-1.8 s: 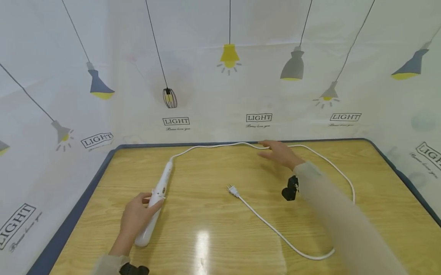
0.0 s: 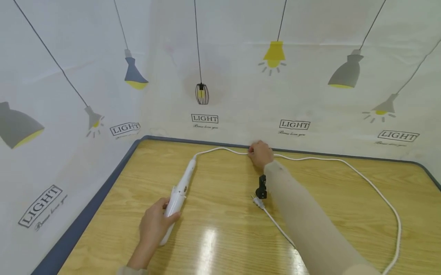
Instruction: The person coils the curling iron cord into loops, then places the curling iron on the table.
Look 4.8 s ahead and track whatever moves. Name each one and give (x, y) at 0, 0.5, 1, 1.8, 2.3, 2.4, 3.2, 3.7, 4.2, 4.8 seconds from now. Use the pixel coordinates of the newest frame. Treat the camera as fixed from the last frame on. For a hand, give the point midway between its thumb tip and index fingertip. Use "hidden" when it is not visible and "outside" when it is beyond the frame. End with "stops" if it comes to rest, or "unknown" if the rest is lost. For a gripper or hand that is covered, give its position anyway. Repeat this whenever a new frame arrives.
white curling iron with cord: (178, 196) (179, 195) (182, 192) (195, 168) (210, 140) (213, 138) (253, 150) (263, 219) (270, 238) (251, 179)
left hand: (179, 202) (180, 201) (179, 199) (191, 174) (205, 151) (208, 148) (237, 162) (241, 213) (250, 228) (237, 185)
right hand: (249, 153) (251, 156) (263, 149) (291, 138) (309, 160) (311, 166) (297, 188) (295, 172) (300, 152) (320, 164)

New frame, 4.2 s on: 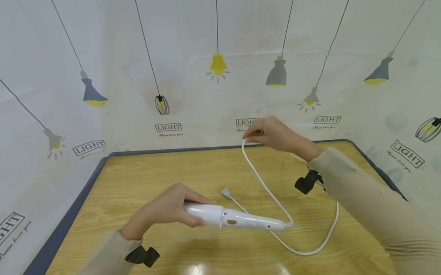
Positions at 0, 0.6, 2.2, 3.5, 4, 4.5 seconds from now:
white curling iron with cord: (231, 218) (214, 173) (233, 183) (231, 186) (223, 165) (226, 154)
left hand: (210, 210) (200, 179) (210, 182) (215, 187) (209, 171) (209, 163)
right hand: (245, 141) (255, 146) (273, 169) (282, 162) (282, 179) (277, 175)

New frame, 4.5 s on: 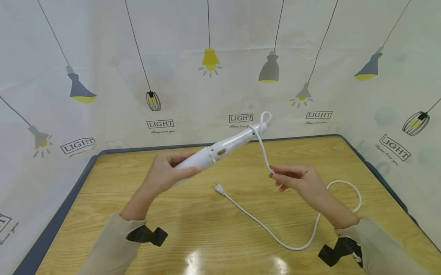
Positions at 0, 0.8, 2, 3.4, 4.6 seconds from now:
white curling iron with cord: (218, 150) (223, 176) (225, 184) (223, 162) (227, 194)
left hand: (201, 160) (201, 178) (208, 186) (204, 171) (209, 194)
right hand: (269, 171) (256, 158) (255, 165) (256, 162) (257, 178)

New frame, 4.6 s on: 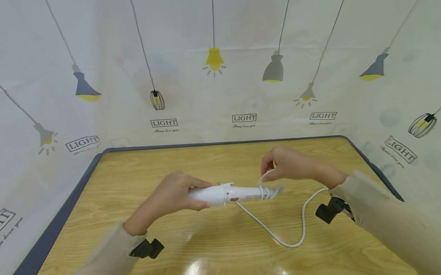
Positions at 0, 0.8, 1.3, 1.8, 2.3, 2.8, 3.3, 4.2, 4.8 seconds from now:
white curling iron with cord: (230, 194) (224, 160) (230, 163) (233, 178) (235, 203) (231, 195) (229, 175) (226, 157) (233, 177)
left hand: (213, 193) (207, 170) (211, 174) (210, 184) (209, 200) (212, 195) (211, 181) (207, 169) (209, 184)
right hand: (260, 178) (258, 164) (263, 160) unknown

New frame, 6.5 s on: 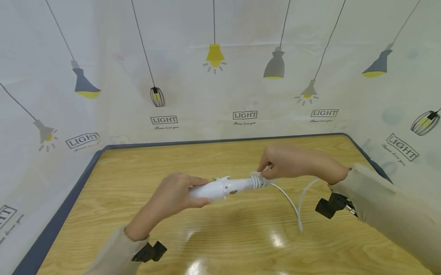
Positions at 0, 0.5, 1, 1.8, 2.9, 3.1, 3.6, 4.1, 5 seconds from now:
white curling iron with cord: (228, 187) (226, 168) (226, 169) (225, 158) (236, 192) (236, 199) (236, 206) (232, 196) (218, 171)
left hand: (212, 190) (210, 176) (211, 175) (209, 169) (213, 196) (213, 201) (215, 206) (214, 198) (205, 177)
right hand: (259, 174) (252, 160) (252, 161) (253, 164) (266, 178) (267, 184) (264, 180) (265, 172) (252, 171)

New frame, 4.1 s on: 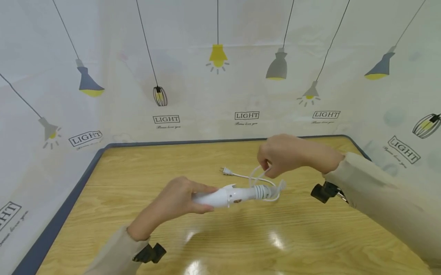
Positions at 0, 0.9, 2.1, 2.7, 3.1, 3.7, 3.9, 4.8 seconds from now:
white curling iron with cord: (234, 196) (220, 170) (242, 180) (243, 207) (241, 207) (234, 193) (232, 185) (227, 170)
left hand: (216, 198) (206, 176) (221, 184) (221, 205) (222, 207) (219, 195) (216, 190) (212, 178)
right hand: (266, 172) (253, 171) (263, 172) (268, 178) (266, 179) (264, 186) (263, 183) (253, 183)

